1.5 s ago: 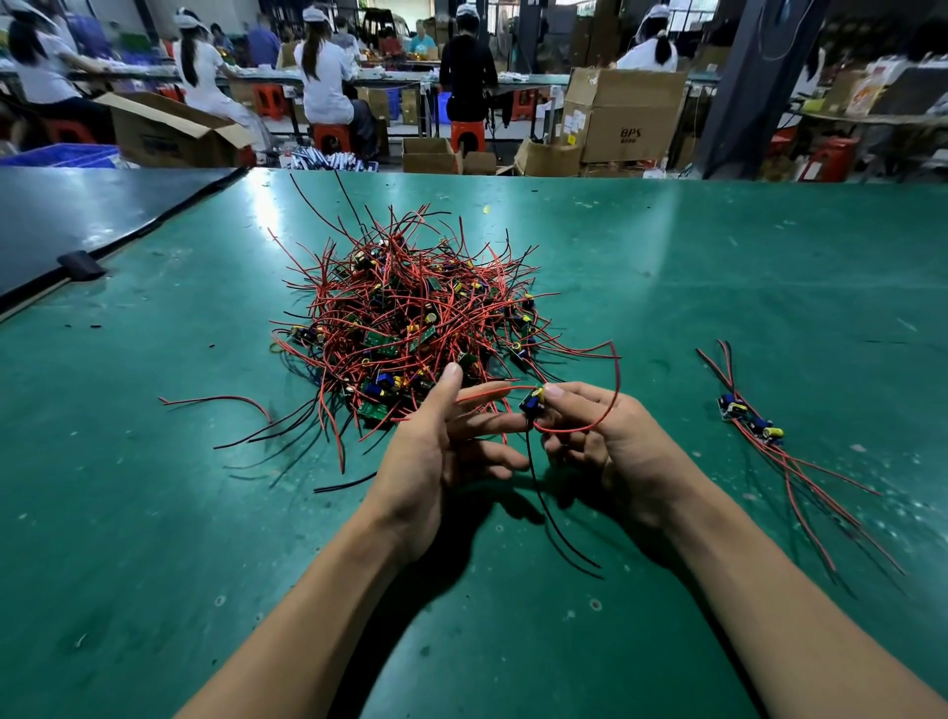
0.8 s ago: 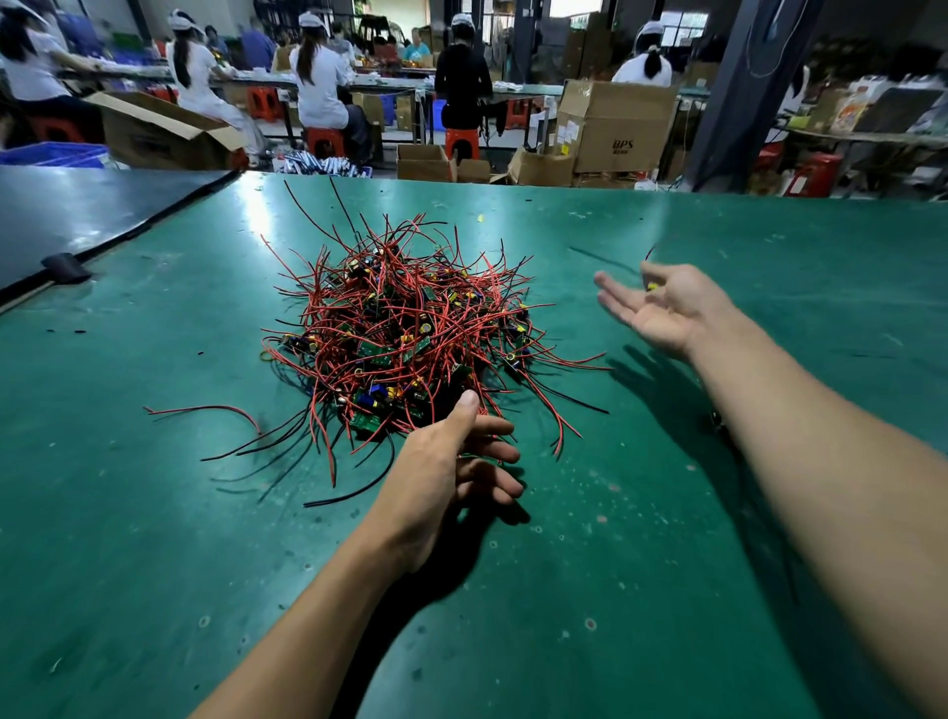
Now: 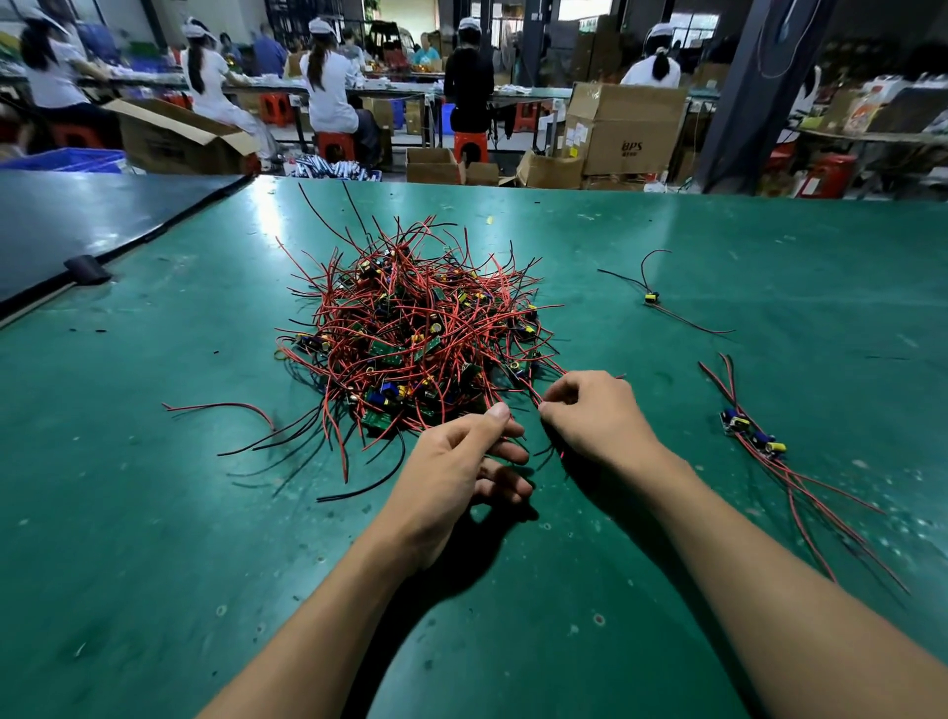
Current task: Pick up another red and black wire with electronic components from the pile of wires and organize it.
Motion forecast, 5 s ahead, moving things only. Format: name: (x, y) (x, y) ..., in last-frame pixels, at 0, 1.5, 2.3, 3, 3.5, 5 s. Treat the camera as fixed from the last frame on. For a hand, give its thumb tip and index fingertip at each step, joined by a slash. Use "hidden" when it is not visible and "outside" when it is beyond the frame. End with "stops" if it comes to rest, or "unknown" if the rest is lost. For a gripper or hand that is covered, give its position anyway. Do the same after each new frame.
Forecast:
small circuit board with red and black wires: (520, 371) (534, 432) (539, 475) (521, 485) (525, 488) (493, 405)
left hand: (504, 408)/(522, 436) (537, 457)/(536, 443) (537, 452)/(547, 463) (545, 457)/(542, 475) (548, 466)/(549, 482) (478, 377)/(488, 382)
right hand: (545, 406)/(543, 409) (539, 410)/(528, 413) (529, 418)/(524, 440) (551, 389)/(545, 414) (594, 357)/(578, 388) (505, 424)/(504, 443)

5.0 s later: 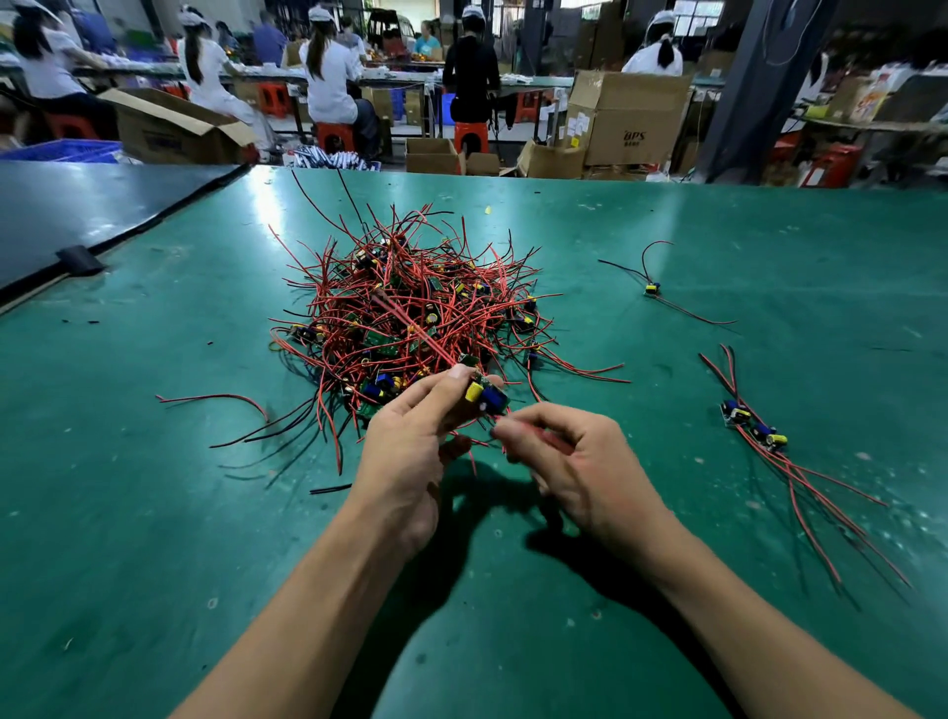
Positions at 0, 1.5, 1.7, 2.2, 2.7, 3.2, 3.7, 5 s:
small circuit board with red and black wires: (486, 396) (537, 461) (538, 467) (537, 470) (523, 481) (524, 485) (513, 497) (515, 501)
left hand: (474, 368)/(484, 374) (538, 444)/(533, 437) (530, 448)/(542, 442) (544, 438)/(551, 448) (540, 455)/(542, 467) (547, 460)/(550, 472) (550, 446)/(547, 473) (553, 456)/(550, 483)
right hand: (501, 416)/(500, 436) (535, 413)/(536, 418) (533, 418)/(526, 417) (521, 420)/(523, 420) (524, 417)/(539, 428) (560, 375)/(560, 400) (535, 403)/(539, 414) (547, 393)/(554, 429)

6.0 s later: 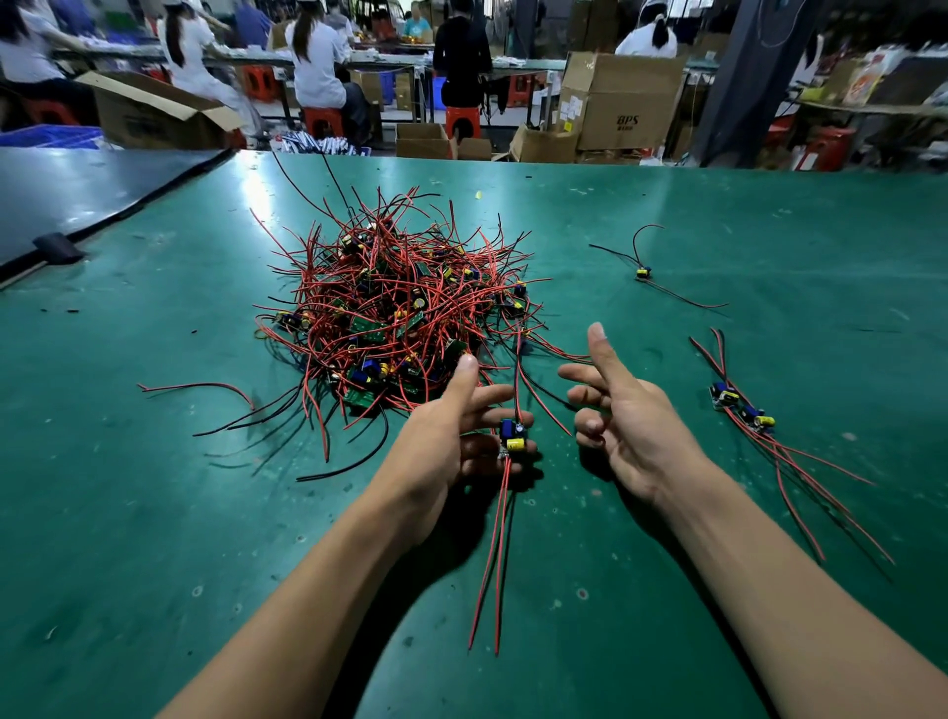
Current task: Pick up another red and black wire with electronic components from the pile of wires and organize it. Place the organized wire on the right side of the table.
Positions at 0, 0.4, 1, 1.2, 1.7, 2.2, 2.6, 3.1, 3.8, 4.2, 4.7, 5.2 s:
small circuit board with red and black wires: (512, 437) (515, 431) (670, 390) (655, 382) (710, 391) stops
small circuit board with red and black wires: (521, 345) (521, 345) (521, 345) (521, 345) (521, 345) (520, 343) (520, 417) (496, 397) (524, 422) (526, 426) (529, 423) (518, 456)
left hand: (473, 357)/(520, 396) (443, 347)/(507, 368) (466, 361)/(530, 400) (466, 362)/(532, 405) (470, 365)/(528, 409) (503, 410)/(521, 418) (510, 396)/(512, 408) (498, 416)/(499, 397) (515, 441)/(524, 417) (525, 445)/(537, 427) (523, 423)/(529, 422) (523, 424)/(534, 435)
right hand: (596, 325)/(558, 370) (487, 407)/(513, 394) (648, 379)/(659, 361) (591, 388)/(596, 371) (607, 382)/(616, 371) (538, 380)/(545, 386) (527, 465)/(531, 466) (537, 413)/(533, 408) (530, 381)/(541, 382) (520, 377)/(519, 399) (522, 373)/(522, 407) (507, 396)/(498, 404)

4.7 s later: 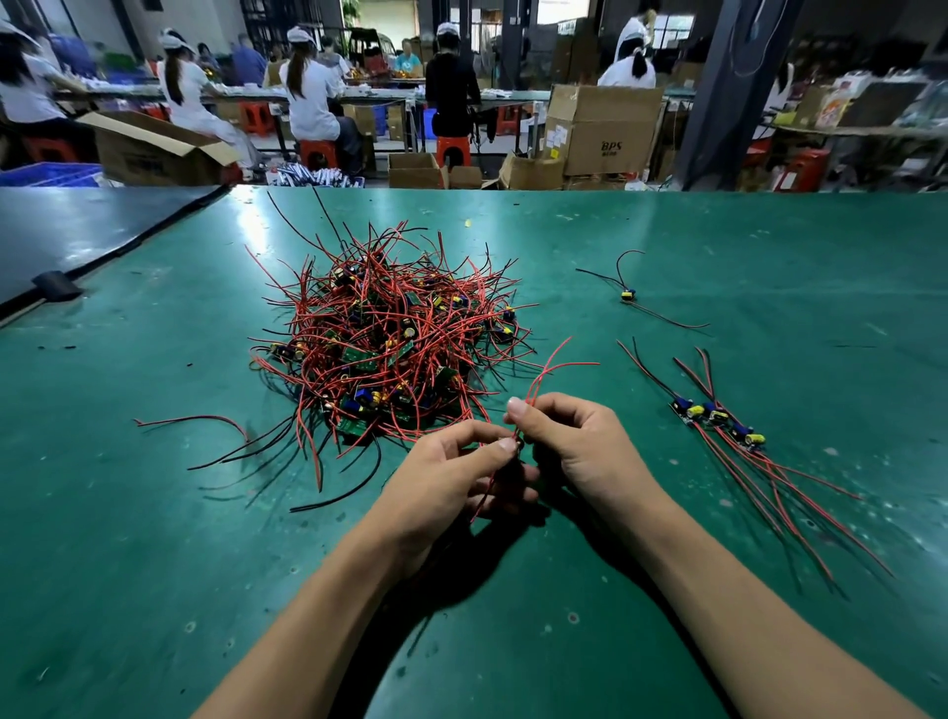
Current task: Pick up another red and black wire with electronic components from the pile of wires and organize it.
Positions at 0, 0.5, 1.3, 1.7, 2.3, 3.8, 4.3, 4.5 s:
small circuit board with red and black wires: (515, 449) (504, 482) (502, 496) (500, 502) (501, 496) (468, 399) (536, 415) (559, 433)
left hand: (512, 448)/(517, 447) (512, 449)/(524, 459) (524, 463)/(528, 473) (525, 465)/(536, 468) (521, 456)/(527, 477) (440, 383)/(442, 391) (508, 461)/(520, 414) (508, 428)/(528, 428)
right hand: (509, 399)/(511, 432) (496, 422)/(487, 430) (558, 370)/(549, 408) (550, 380)/(543, 412) (539, 391)/(543, 408) (494, 413)/(501, 438) (573, 364)/(565, 393) (552, 385)/(551, 414)

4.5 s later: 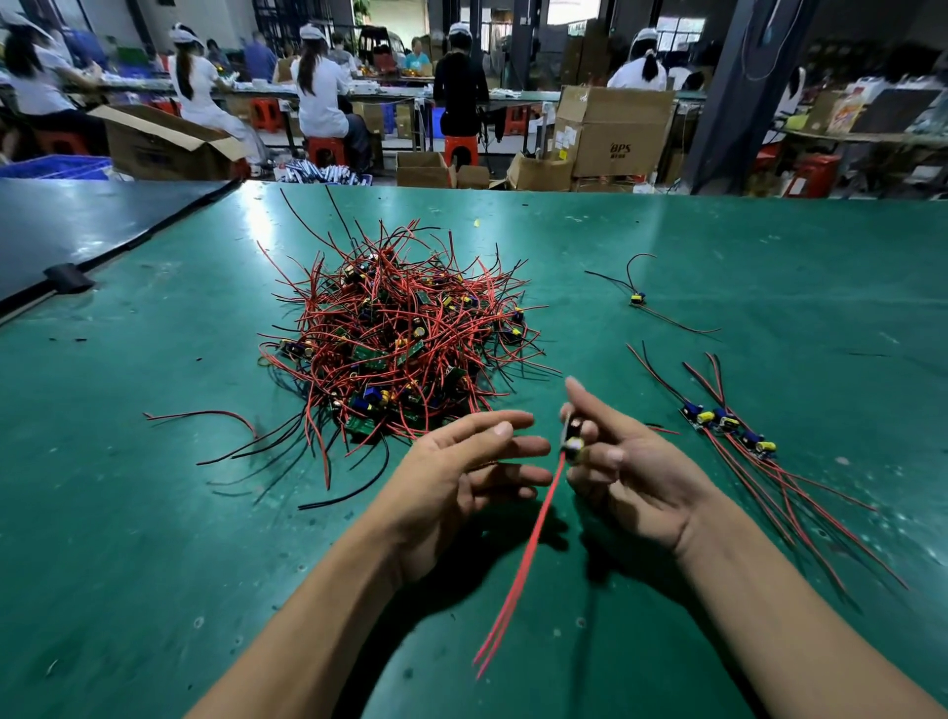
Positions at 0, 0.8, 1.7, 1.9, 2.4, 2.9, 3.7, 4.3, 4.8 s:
small circuit board with red and black wires: (573, 437) (539, 486) (518, 490) (518, 493) (527, 503) (512, 501) (522, 503) (527, 452) (633, 422)
left hand: (519, 430)/(539, 431) (536, 462)/(545, 461) (530, 465)/(534, 476) (529, 464)/(529, 475) (546, 475)/(543, 486) (537, 463)/(538, 479) (546, 464)/(548, 487) (469, 389)/(528, 422) (488, 406)/(521, 434)
right hand: (564, 388)/(561, 417) (537, 394)/(537, 437) (513, 414)/(508, 445) (510, 424)/(515, 451) (554, 375)/(545, 409) (520, 416)/(517, 444) (591, 358)/(558, 406) (490, 453)/(508, 408) (620, 403)/(632, 393)

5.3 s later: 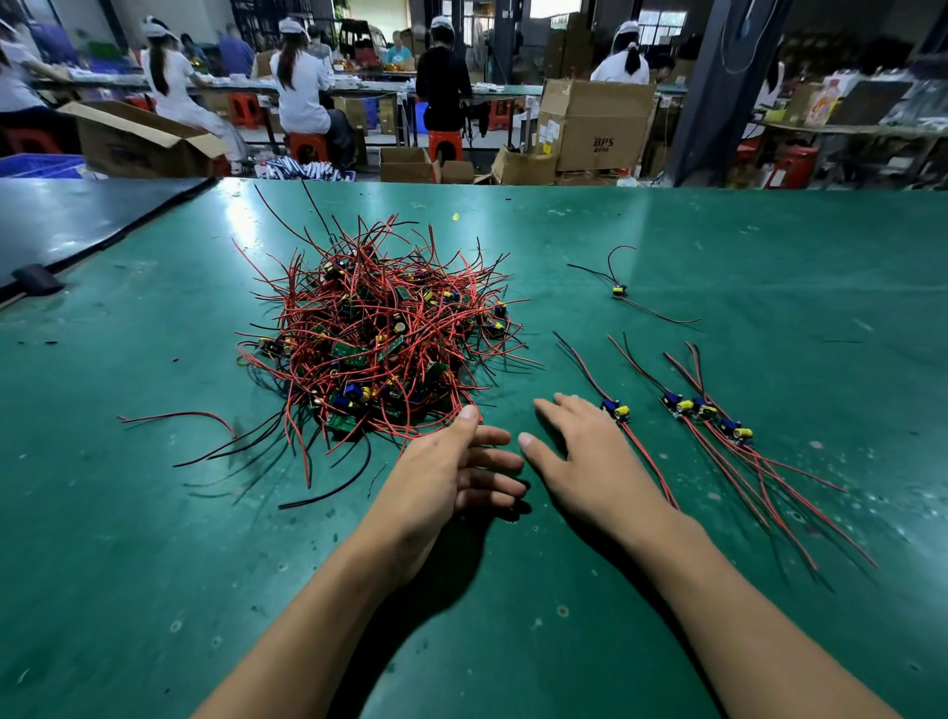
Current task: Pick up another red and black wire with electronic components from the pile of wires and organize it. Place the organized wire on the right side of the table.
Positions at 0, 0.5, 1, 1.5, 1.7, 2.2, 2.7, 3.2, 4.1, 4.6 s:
small circuit board with red and black wires: (495, 326) (495, 326) (495, 326) (493, 338) (505, 371) (490, 417) (490, 400) (493, 374) (480, 401) (480, 401)
small circuit board with red and black wires: hidden hidden hidden hidden hidden (504, 434) (515, 420) (617, 360) (524, 380) (527, 389)
left hand: (471, 405)/(509, 440) (468, 403)/(505, 437) (475, 417)/(494, 430) (473, 417)/(493, 425) (486, 430)/(487, 444) (486, 439)/(488, 449) (465, 421)/(474, 424) (444, 404)/(448, 398) (495, 446)/(515, 426) (492, 426)/(512, 421)
right hand: (524, 434)/(539, 398) (552, 415)/(576, 383) (525, 376)/(535, 349) (514, 407)/(514, 412) (502, 456)/(502, 445) (495, 467)/(504, 463) (506, 423)/(509, 415) (626, 350)/(610, 348) (534, 388)/(522, 368) (540, 394)/(526, 377)

